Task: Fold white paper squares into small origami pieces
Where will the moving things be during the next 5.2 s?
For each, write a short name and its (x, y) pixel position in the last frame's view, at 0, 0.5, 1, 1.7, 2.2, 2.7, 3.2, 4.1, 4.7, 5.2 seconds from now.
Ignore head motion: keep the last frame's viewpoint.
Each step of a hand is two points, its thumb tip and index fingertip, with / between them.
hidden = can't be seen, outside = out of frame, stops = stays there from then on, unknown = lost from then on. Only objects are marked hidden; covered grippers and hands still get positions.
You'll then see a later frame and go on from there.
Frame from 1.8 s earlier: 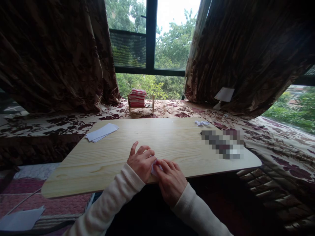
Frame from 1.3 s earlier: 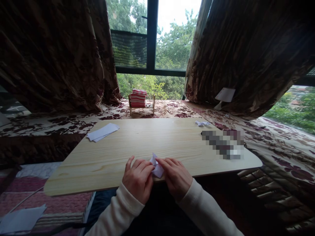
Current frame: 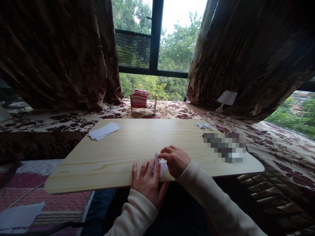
left hand: (166, 180)/(161, 163) (166, 180)/(160, 163) (165, 180)/(159, 162) (165, 180)/(159, 163) (166, 182)/(161, 164) (165, 183)/(161, 164) (162, 182)/(160, 163) stops
right hand: (164, 161)/(156, 160) (160, 163)/(155, 162) (157, 164)/(153, 161) (157, 169)/(154, 164) (162, 170)/(154, 163) (166, 167)/(157, 161) (162, 164)/(155, 160) (159, 162)/(154, 158) (163, 161)/(159, 158) (160, 160)/(160, 163)

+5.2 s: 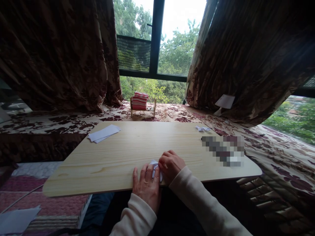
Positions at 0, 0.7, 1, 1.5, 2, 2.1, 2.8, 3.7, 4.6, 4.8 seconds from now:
left hand: (161, 183)/(159, 168) (161, 181)/(159, 168) (161, 182)/(159, 168) (161, 182)/(159, 168) (159, 181)/(160, 168) (158, 180)/(159, 168) (157, 182)/(157, 169) (150, 181)/(154, 166) (152, 179)/(152, 171) (147, 184)/(151, 170)
right hand: (160, 162)/(160, 166) (163, 168)/(156, 165) (164, 169)/(157, 167) (163, 167)/(157, 168) (161, 169)/(156, 168) (161, 169)/(157, 169) (156, 166)/(153, 163) (161, 169)/(158, 168) (163, 168)/(156, 166) (172, 168)/(164, 169)

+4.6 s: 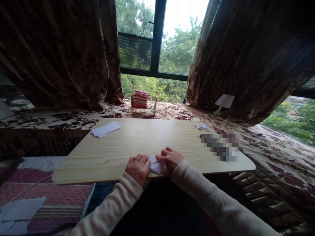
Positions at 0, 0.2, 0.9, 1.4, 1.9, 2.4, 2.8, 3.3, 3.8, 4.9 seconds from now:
folded white origami paper: (155, 165) (156, 163) (156, 164) (155, 159) (153, 147) (157, 151) (157, 154) (157, 149) (154, 145) (153, 146)
left hand: (152, 170)/(152, 162) (147, 174)/(151, 161) (154, 156)/(152, 154) (155, 151)/(153, 149) (155, 145)/(153, 154) (159, 149)/(155, 158) (155, 147)/(155, 152) (160, 152)/(158, 154) (157, 147)/(157, 147) (158, 148)/(157, 152)
right hand: (162, 160)/(156, 159) (170, 160)/(163, 161) (161, 165)/(162, 159) (160, 160)/(163, 158) (157, 145)/(157, 148) (158, 144)/(157, 148) (158, 146)/(157, 151) (162, 141)/(159, 143) (161, 146)/(160, 142) (161, 150)/(159, 150)

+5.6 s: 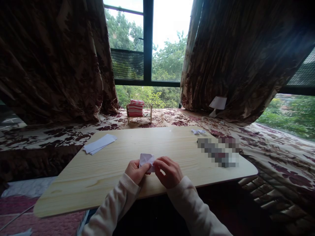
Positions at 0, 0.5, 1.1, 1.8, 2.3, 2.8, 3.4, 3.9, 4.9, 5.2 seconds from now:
folded white origami paper: (147, 163) (147, 163) (148, 163) (148, 165) (146, 161) (147, 162) (149, 163) (150, 164) stops
left hand: (152, 164)/(150, 170) (153, 161)/(151, 170) (155, 165)/(150, 171) (154, 163)/(154, 164) (147, 158)/(148, 158) (149, 159)/(150, 159) (151, 160)/(152, 161) (152, 162)/(152, 164) (155, 166)/(155, 170) (154, 164)/(154, 167)
right hand: (157, 166)/(153, 166) (157, 168)/(152, 167) (155, 164)/(157, 169) (157, 162)/(157, 163) (154, 168)/(154, 152) (156, 165)/(151, 160) (156, 162)/(153, 163) (157, 162)/(155, 163) (157, 162)/(156, 164) (159, 158)/(156, 159)

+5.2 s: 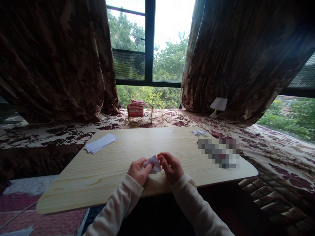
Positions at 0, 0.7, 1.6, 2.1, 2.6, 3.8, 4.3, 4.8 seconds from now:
folded white origami paper: (153, 165) (154, 167) (155, 169) (157, 170) (153, 164) (153, 164) (150, 159) (149, 158)
left hand: (155, 163)/(155, 166) (156, 165)/(155, 171) (153, 161)/(153, 169) (157, 167)/(157, 174) (154, 161)/(155, 163) (152, 158)/(155, 162) (154, 162)/(154, 164) (152, 160)/(151, 166)
right hand: (160, 157)/(157, 158) (156, 162)/(158, 169) (156, 161)/(157, 167) (156, 161)/(158, 168) (157, 158)/(156, 163) (161, 154)/(156, 163) (161, 156)/(158, 154) (156, 163)/(155, 157)

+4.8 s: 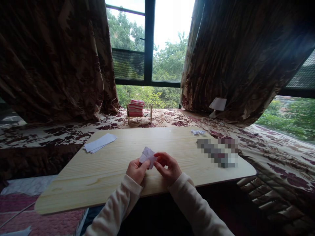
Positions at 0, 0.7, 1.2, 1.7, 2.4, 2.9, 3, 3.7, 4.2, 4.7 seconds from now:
folded white origami paper: (148, 158) (149, 163) (148, 161) (149, 163) (150, 164) (152, 164) (152, 164) (151, 164) (149, 161) (148, 161)
left hand: (151, 160)/(151, 166) (153, 161)/(152, 161) (149, 156)/(151, 158) (150, 157)/(152, 158) (152, 159)/(154, 159) (153, 159)/(156, 160) (154, 159)/(156, 160) (155, 162)/(156, 163) (153, 160)/(154, 161) (152, 159)/(153, 158)
right hand: (155, 163)/(154, 157) (158, 160)/(156, 159) (153, 167)/(153, 151) (155, 163)/(153, 160) (156, 161)/(155, 162) stops

